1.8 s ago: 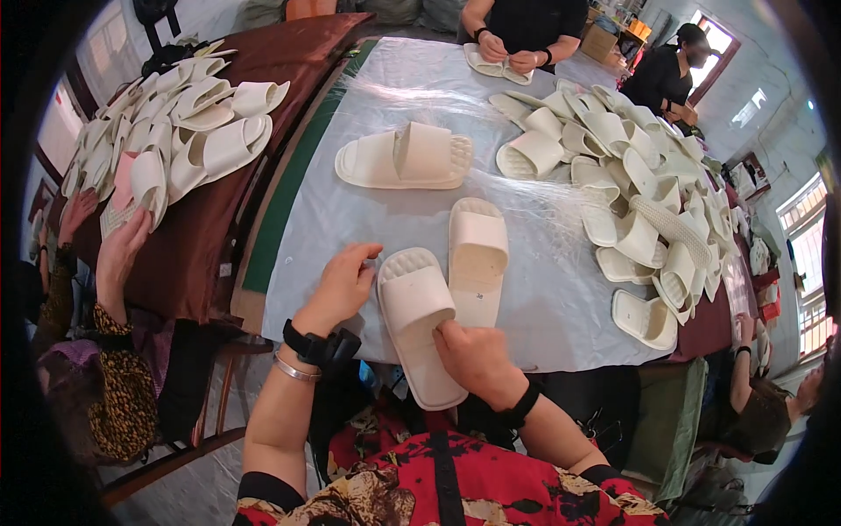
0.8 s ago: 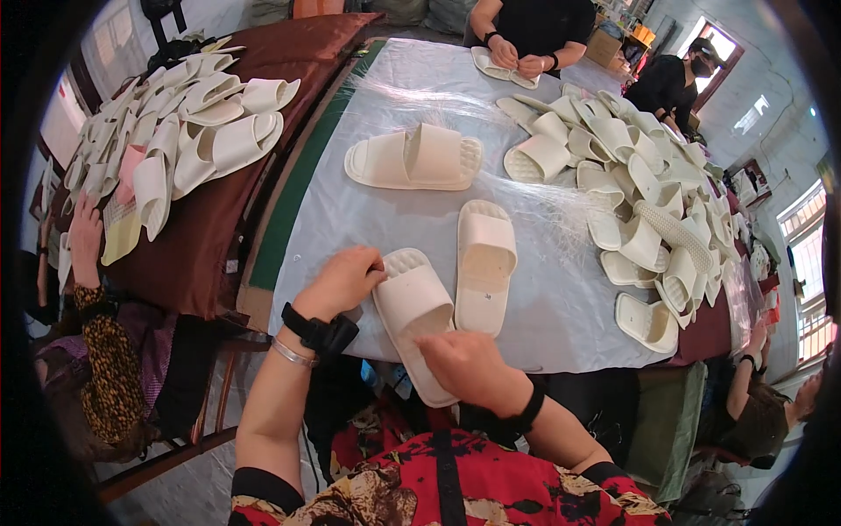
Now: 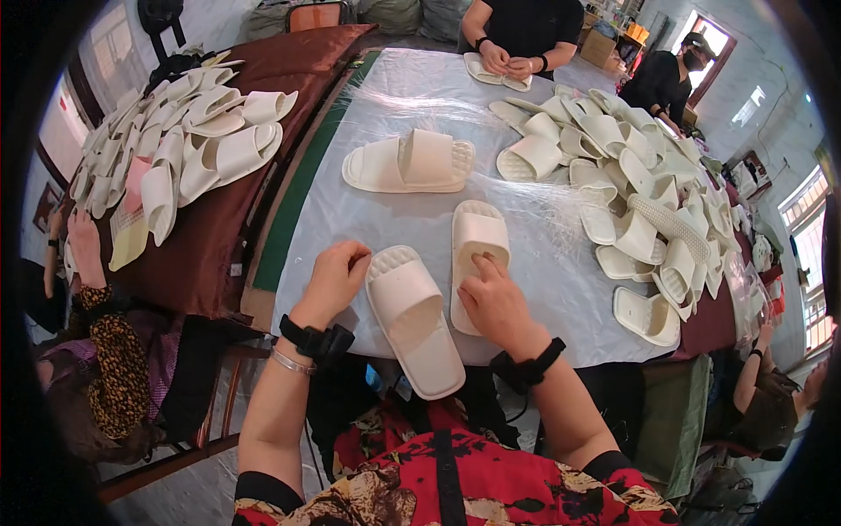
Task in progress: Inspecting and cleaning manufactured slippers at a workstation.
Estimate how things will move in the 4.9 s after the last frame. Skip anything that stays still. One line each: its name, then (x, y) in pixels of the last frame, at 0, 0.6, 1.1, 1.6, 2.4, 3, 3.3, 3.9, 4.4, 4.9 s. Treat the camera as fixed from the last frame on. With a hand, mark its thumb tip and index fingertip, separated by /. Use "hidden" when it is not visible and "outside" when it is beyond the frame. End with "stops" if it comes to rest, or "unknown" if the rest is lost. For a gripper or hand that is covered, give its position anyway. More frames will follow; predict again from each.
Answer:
cream slide slipper: (478, 256) (475, 284) (476, 292) (476, 292) (473, 285) (476, 284) (484, 280) stops
left hand: (367, 263)/(367, 258) (372, 247)/(380, 252) (403, 262)/(409, 254) (407, 266)/(413, 259) (421, 220)/(421, 216) (427, 237)/(424, 233) (412, 226)/(409, 224) (429, 257)/(427, 254) (428, 269)/(425, 267) (427, 276)/(425, 273)
right hand: (464, 289)/(467, 289) (464, 312)/(468, 307) (503, 347)/(512, 361) (496, 363)/(507, 377) (477, 296)/(488, 303) (476, 294)/(485, 299) (481, 283)/(491, 284) (449, 272)/(446, 262) (451, 276)/(448, 267) (452, 282)/(448, 273)

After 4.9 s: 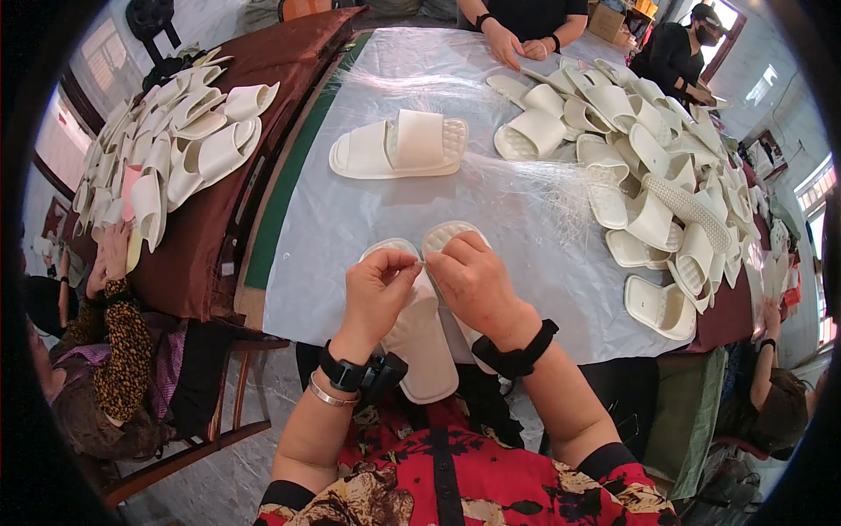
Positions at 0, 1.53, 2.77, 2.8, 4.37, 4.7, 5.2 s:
cream slide slipper: (419, 326) (419, 326) (419, 326) (419, 326) (419, 326) (401, 319) (390, 349)
cream slide slipper: (452, 281) (452, 281) (452, 281) (452, 281) (462, 294) (453, 286) (538, 211)
left hand: (415, 267)/(414, 264) (406, 267)/(400, 261) (405, 262)/(407, 265) (405, 263)/(407, 265) (320, 256)/(323, 257) (350, 283)/(351, 283) (324, 279)/(327, 283)
right hand: (441, 274)/(435, 265) (438, 278)/(438, 276) (427, 269)/(429, 266) (426, 269)/(428, 265) (512, 342)/(534, 304) (480, 341)/(511, 300) (574, 238)/(591, 229)

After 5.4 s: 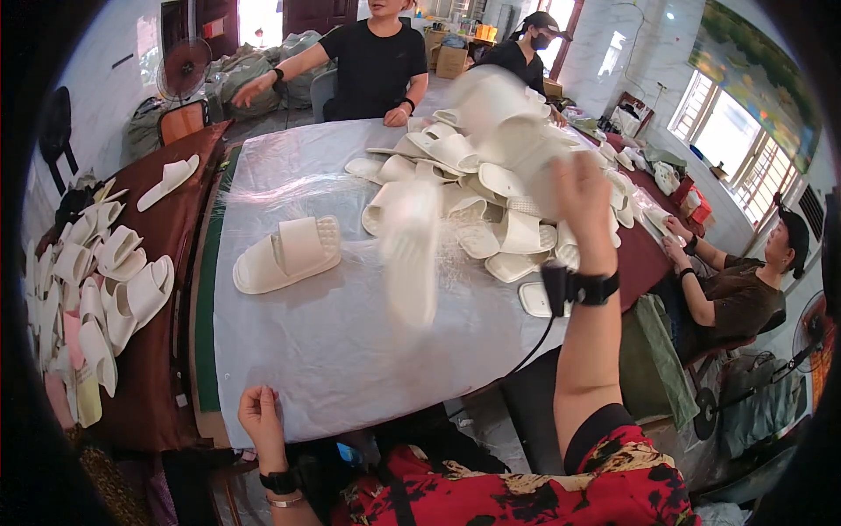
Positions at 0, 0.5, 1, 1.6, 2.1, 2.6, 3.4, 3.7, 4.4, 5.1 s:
cream slide slipper: (297, 251) (297, 251) (289, 254) (300, 323) (385, 345) (396, 378) (377, 364) (383, 358) stops
cream slide slipper: (267, 263) (267, 263) (262, 267) (246, 331) (245, 364) (301, 366) (331, 379) (337, 378) stops
left hand: (264, 388)/(268, 392) (277, 390)/(277, 392) (299, 390)/(292, 385) (311, 369)/(294, 358) (263, 387)/(249, 370) (293, 383)/(272, 367) (321, 374)/(301, 348) stops
right hand: (555, 166)/(565, 172) (463, 221)/(466, 221) (309, 264)/(313, 225) (341, 344)/(345, 320) (430, 336)/(429, 324) (431, 337)/(426, 327) (410, 358)/(408, 339) (397, 283)/(402, 275) (382, 251)/(386, 251) (523, 137)/(517, 139)

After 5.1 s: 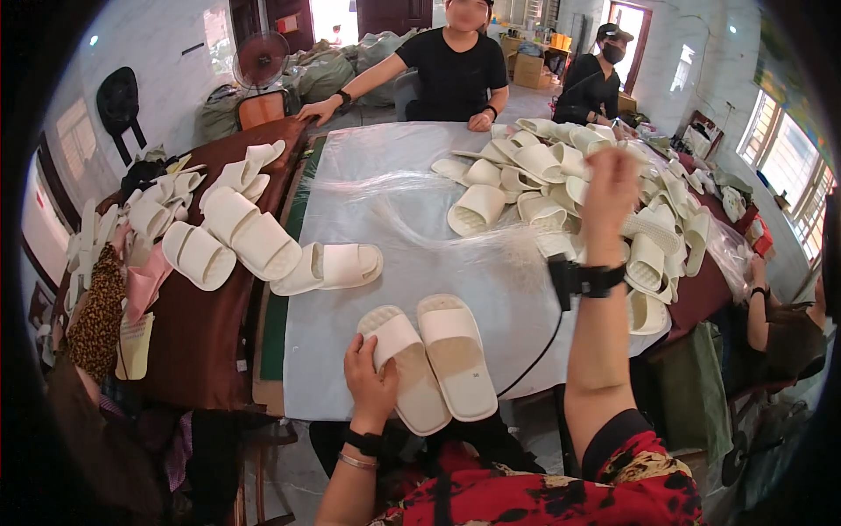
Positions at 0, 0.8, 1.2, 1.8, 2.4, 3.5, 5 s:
thin clear plastic tie: hidden (513, 234) (527, 227) (409, 388) (427, 393) hidden (437, 378)
left hand: (388, 361)/(372, 339) (385, 364)/(369, 342) (390, 362)/(372, 339) (394, 374)/(401, 361) (416, 387)/(425, 384) (432, 380)/(429, 372) (416, 354)/(419, 357)
right hand: (604, 154)/(598, 155) (522, 244)/(520, 239) (530, 239)/(525, 225) (436, 415)/(420, 404) (442, 425)/(428, 413) (493, 372)/(504, 374) (466, 397)/(468, 394)

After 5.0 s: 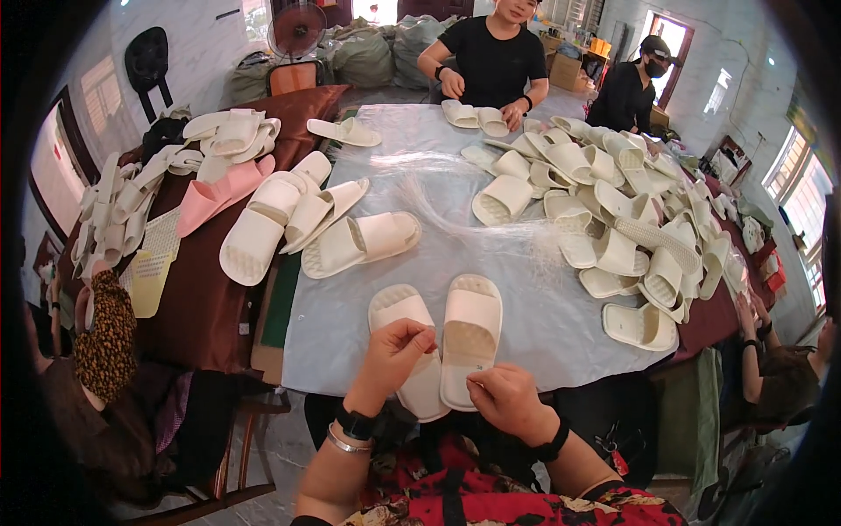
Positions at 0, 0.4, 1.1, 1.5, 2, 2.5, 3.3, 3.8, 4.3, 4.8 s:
cream slide slipper: (470, 337) (470, 337) (470, 337) (470, 337) (470, 337) (470, 337) (439, 331) stops
cream slide slipper: (407, 342) (407, 342) (409, 352) (418, 371) (420, 370) (418, 368) (384, 368) stops
thin clear plastic tie: (447, 362) (447, 362) hidden hidden hidden hidden hidden (296, 245) (298, 273) (299, 284)
left hand: (429, 334)/(431, 337) (432, 351)/(435, 354) (398, 309)/(387, 293) (405, 329)/(400, 324) (401, 331)/(400, 334) (389, 324)/(388, 323) (370, 284)/(362, 276) (276, 264)/(272, 259) (282, 277)/(273, 274) (281, 289)/(272, 284)
right hand: (472, 385)/(475, 383) (460, 376)/(464, 369) (455, 394)/(465, 394) (423, 366)/(429, 364) (421, 363)/(426, 362) (423, 366)/(436, 366) (437, 352)/(425, 339) (463, 336)/(481, 339) (464, 335)/(472, 334) (459, 346)/(467, 345)

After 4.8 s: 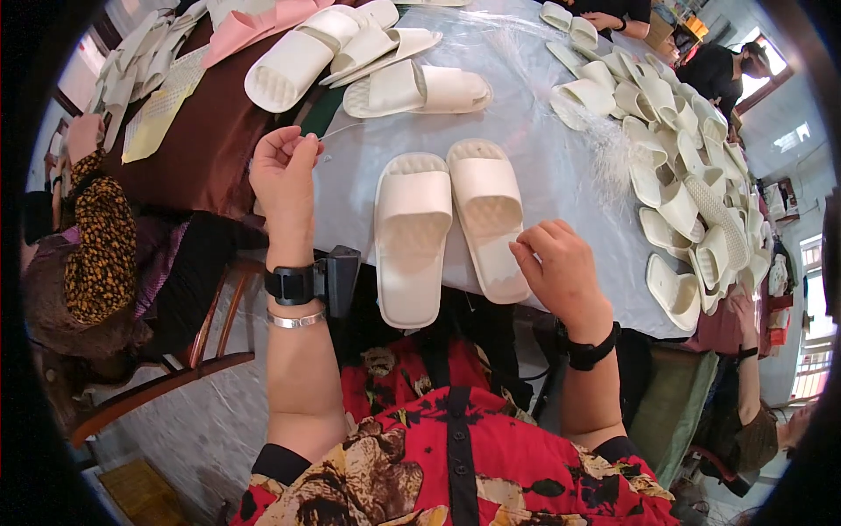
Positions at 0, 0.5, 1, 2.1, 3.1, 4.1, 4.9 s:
cream slide slipper: (489, 218) (489, 218) (489, 218) (504, 229) (528, 236) (563, 234) (563, 234)
thin clear plastic tie: (336, 131) (329, 146) hidden hidden hidden (478, 186) (491, 198)
left hand: (313, 135)/(301, 129) (314, 145)/(304, 138) (327, 164)/(335, 155) (483, 172)/(477, 166) (483, 207)/(479, 206) (477, 195)/(473, 194) (483, 190)/(477, 187)
right hand: (517, 246)/(527, 248) (460, 283)/(452, 274) (457, 323)/(440, 312) (524, 268)/(526, 271) (507, 233)/(507, 231) (482, 211)/(482, 192) (501, 210)/(505, 204)

